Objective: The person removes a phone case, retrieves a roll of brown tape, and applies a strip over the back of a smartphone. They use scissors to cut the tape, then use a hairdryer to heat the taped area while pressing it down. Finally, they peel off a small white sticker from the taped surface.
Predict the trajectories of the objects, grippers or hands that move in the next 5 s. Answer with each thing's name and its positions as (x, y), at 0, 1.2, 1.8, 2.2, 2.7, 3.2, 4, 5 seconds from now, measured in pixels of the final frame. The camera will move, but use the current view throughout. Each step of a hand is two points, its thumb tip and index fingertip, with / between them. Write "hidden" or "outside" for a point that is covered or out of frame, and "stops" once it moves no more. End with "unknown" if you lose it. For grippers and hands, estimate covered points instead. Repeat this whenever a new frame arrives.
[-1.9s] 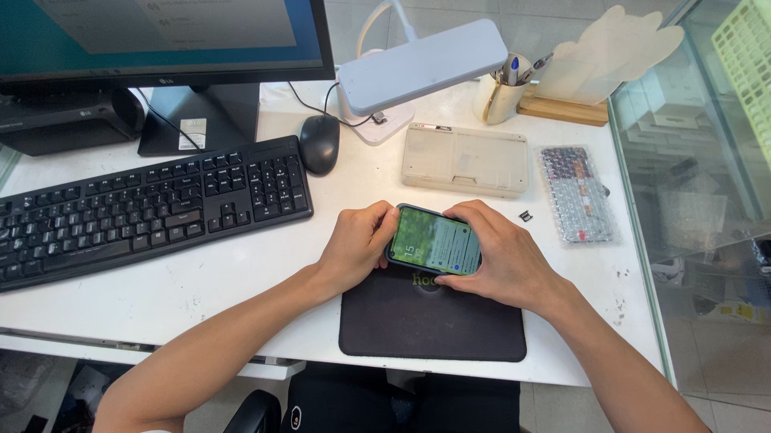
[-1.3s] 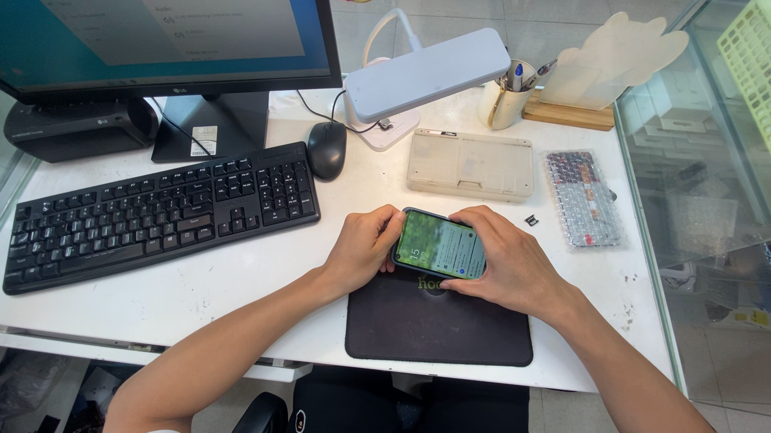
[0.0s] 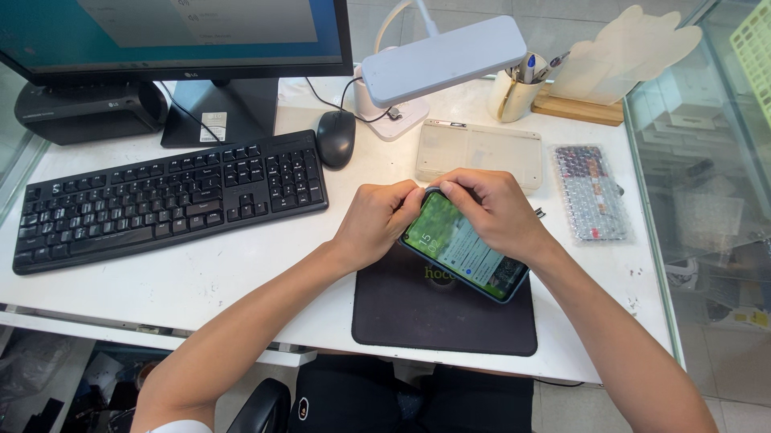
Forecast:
black smartphone: (465, 245) (469, 264) (472, 250) (453, 241) (448, 246) (458, 244) (478, 261) (484, 243)
translucent blue phone case: (465, 245) (468, 264) (471, 250) (453, 235) (449, 244) (462, 241) (451, 211) (245, 107)
left hand: (424, 192)/(414, 209) (431, 195)/(422, 228) (436, 184)/(439, 211) (446, 215)/(444, 201) (448, 262)/(432, 243) (460, 261)/(445, 236) (410, 219)/(414, 202) (225, 112)/(219, 105)
right hand: (444, 189)/(433, 190) (445, 193)/(434, 206) (455, 181)/(444, 191) (477, 203)/(474, 193) (473, 244)/(468, 234) (476, 242)/(469, 243) (506, 289)/(506, 266) (538, 206)/(525, 209)

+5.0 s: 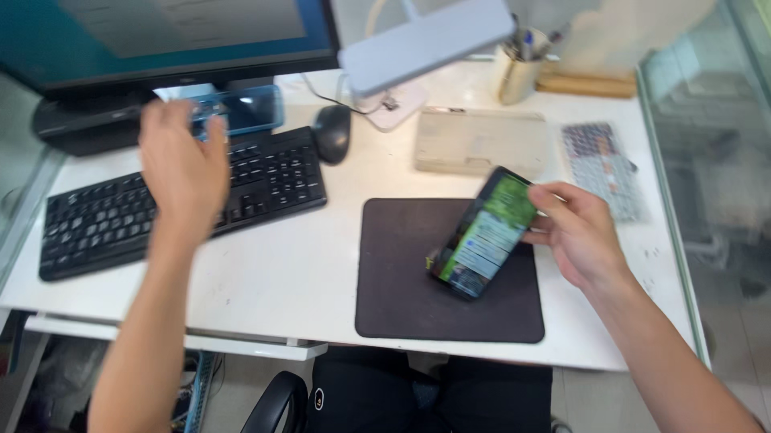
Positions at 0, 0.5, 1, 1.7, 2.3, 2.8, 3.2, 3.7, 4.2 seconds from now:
black smartphone: (484, 233) (473, 239) (457, 241) (449, 238) (473, 239) (466, 266) (454, 263) (452, 286) (458, 279)
left hand: (213, 119)/(207, 112) (449, 185)/(515, 229) (434, 181)/(489, 238) (447, 239)/(453, 214) (457, 331)/(466, 289) (456, 301)/(472, 234) (464, 307)/(448, 227) (453, 289)/(438, 262) (446, 289)/(449, 278)
right hand: (540, 192)/(527, 196) (515, 187)/(507, 182) (532, 202)/(516, 193) (454, 308)/(475, 226) (502, 283)/(491, 198) (528, 196)/(532, 154) (534, 175)/(516, 148) (554, 99)/(555, 86) (504, 302)/(488, 277)

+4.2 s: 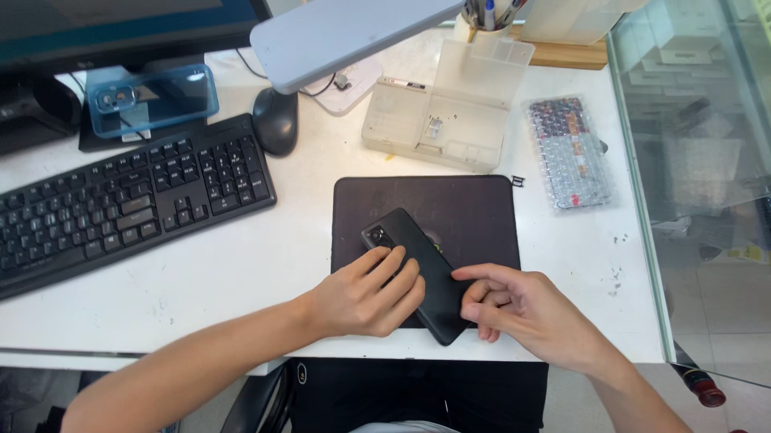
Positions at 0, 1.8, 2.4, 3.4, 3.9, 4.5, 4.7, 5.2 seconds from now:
black smartphone: (418, 275) hidden hidden (442, 270) stops
roll of brown tape: hidden (50, 405) (123, 335) outside (506, 337) (437, 270) (424, 264) (417, 238)
left hand: (406, 286)/(409, 274) (400, 289)/(393, 257) (142, 341)/(147, 336) outside/(157, 410) (474, 328)/(479, 302) (426, 266)/(435, 251) (410, 258)/(427, 246) (422, 252)/(428, 237)
right hand: (468, 297)/(452, 269) (356, 359)/(333, 339) (266, 404)/(238, 392) (212, 418)/(170, 357) (518, 340)/(502, 290) (472, 240)/(450, 227) (471, 236)/(445, 223) (460, 231)/(441, 226)

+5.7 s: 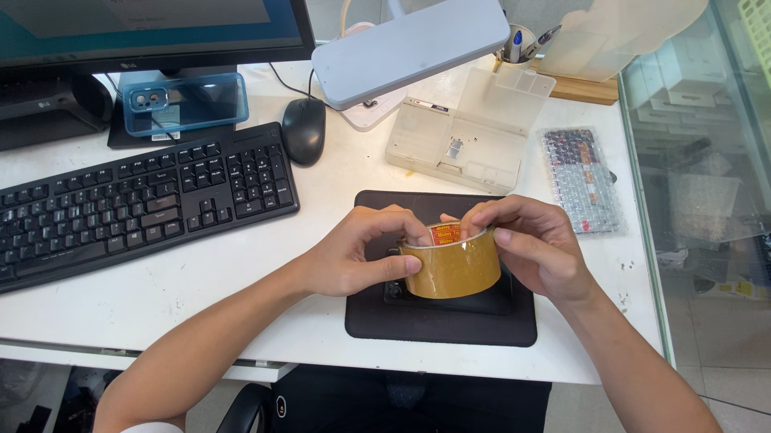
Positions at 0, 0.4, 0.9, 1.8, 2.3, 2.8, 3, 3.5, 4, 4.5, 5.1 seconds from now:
roll of brown tape: (449, 260) (438, 253) (435, 261) (432, 261) (444, 229) (420, 202) (415, 203) (413, 206) stops
left hand: (415, 264)/(427, 251) (425, 263)/(435, 250) (429, 283)/(438, 269) (423, 279)/(419, 283) (438, 271)/(445, 237) (435, 255)/(421, 228) (436, 254)/(418, 231) (437, 256)/(417, 237) (438, 258)/(414, 242) (438, 257)/(415, 241) (441, 252)/(416, 238)
right hand: (495, 241)/(476, 229) (474, 262)/(454, 242) (469, 262)/(455, 248) (470, 265)/(454, 257) (483, 220)/(488, 191) (451, 240)/(461, 226) (450, 240)/(456, 229) (452, 245)/(457, 235) (450, 245)/(461, 232) (451, 246)/(456, 236) (457, 233)/(460, 222)

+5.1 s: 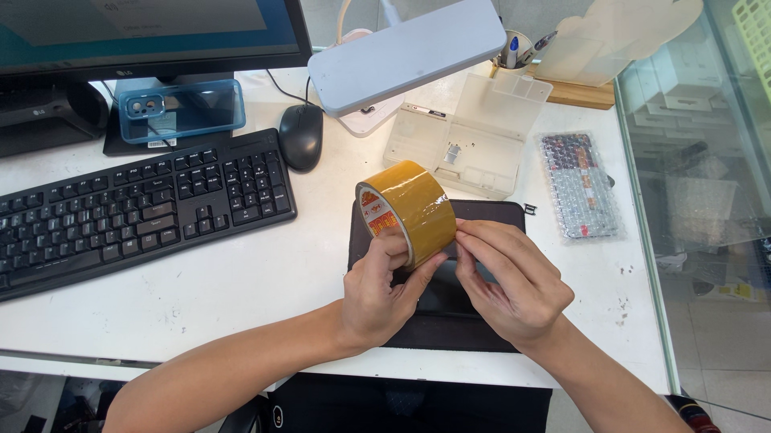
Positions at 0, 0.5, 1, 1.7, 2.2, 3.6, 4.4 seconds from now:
roll of brown tape: (406, 214) (406, 214) (410, 214) (407, 214) (407, 215) (422, 198) (425, 223)
left hand: (439, 259)/(414, 245) (441, 256)/(416, 244) (444, 257)/(420, 247) (443, 254)/(419, 244) (441, 257)/(417, 245) (432, 239)/(423, 204) (445, 274)/(440, 238)
right hand: (455, 240)/(459, 229) (456, 238)/(461, 231) (452, 244)/(462, 241) (455, 239)/(461, 230) (456, 243)/(463, 229) (470, 232)/(473, 220) (445, 257)/(446, 243)

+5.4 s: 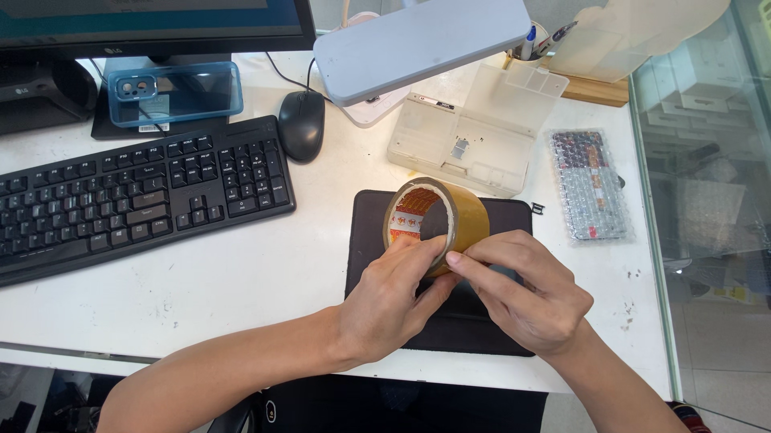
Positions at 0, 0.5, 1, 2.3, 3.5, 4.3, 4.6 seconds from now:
roll of brown tape: (436, 226) (427, 221) (423, 216) (420, 212) (428, 214) (403, 235) (377, 246)
left hand: (456, 281)/(454, 241) (452, 272)/(452, 234) (451, 266)/(452, 235) (443, 254)/(443, 221) (446, 247)/(442, 222) (424, 256)/(408, 233) (399, 272)/(367, 252)
right hand: (456, 265)/(457, 252) (457, 255)/(460, 235) (453, 246)/(465, 233) (452, 246)/(464, 239) (461, 214)/(467, 205) (513, 200)/(523, 179) (526, 239)/(538, 207)

